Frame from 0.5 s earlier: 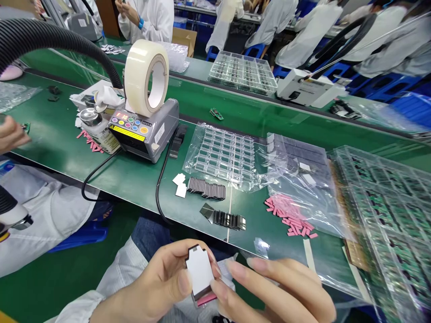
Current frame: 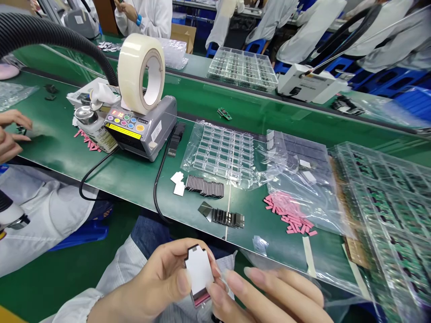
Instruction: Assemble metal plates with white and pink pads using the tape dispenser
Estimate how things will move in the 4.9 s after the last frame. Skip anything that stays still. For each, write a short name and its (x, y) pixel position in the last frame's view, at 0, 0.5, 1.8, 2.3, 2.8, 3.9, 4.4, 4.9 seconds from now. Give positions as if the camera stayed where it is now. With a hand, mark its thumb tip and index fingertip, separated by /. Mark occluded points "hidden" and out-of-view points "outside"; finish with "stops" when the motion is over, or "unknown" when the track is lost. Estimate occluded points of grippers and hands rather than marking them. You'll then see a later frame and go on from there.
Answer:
small metal-framed plate with white backing: (199, 274) (201, 276) (201, 304) (193, 278) (186, 290) (179, 276) (177, 264) (154, 257)
pink pad strip: (203, 299) (206, 298) (209, 320) (206, 309) (203, 297) (192, 274) (190, 266) hidden
left hand: (193, 276)/(215, 270) (194, 278)/(217, 270) outside/(220, 290) (190, 308)/(195, 253) (176, 319)/(177, 262) (171, 308)/(191, 260) (170, 294)/(176, 256) (152, 269)/(168, 254)

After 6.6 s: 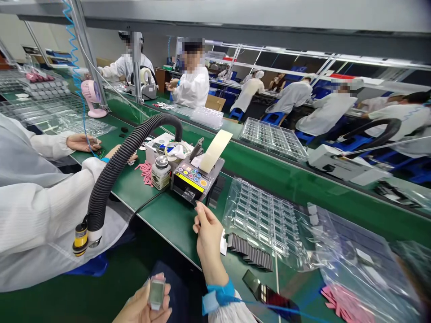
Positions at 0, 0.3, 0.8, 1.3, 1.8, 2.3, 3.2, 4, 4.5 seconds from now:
small metal-framed plate with white backing: hidden (178, 279) (197, 278) (202, 270) (201, 273) (200, 273) (213, 286) outside outside
pink pad strip: hidden hidden (196, 257) (200, 252) (199, 254) (198, 255) (213, 280) outside outside
piece of clear tape: (191, 196) (188, 196) (225, 248) (204, 270) (202, 272) (201, 273) (213, 290) outside outside
right hand: (197, 202)/(195, 201) (193, 194)/(191, 199) (231, 243)/(230, 261) (213, 275)/(213, 284) (210, 270)/(210, 280) (211, 275)/(210, 285) (202, 290)/(209, 255) outside/(236, 318) outside/(250, 322)

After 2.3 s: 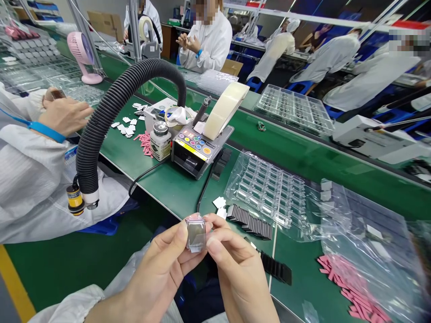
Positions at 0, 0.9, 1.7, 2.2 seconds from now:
small metal-framed plate with white backing: (196, 235) (209, 248) (231, 294) (237, 298)
pink pad strip: (195, 218) (209, 241) (250, 296) (256, 301)
piece of clear tape: (197, 235) (209, 251) (231, 295) (237, 300)
left hand: (189, 217)/(206, 218) (201, 240)/(217, 245) (241, 313)/(231, 293) (237, 303)/(243, 288)
right hand: (207, 237)/(206, 246) (197, 250)/(207, 219) (237, 305)/(232, 278) (244, 314)/(247, 284)

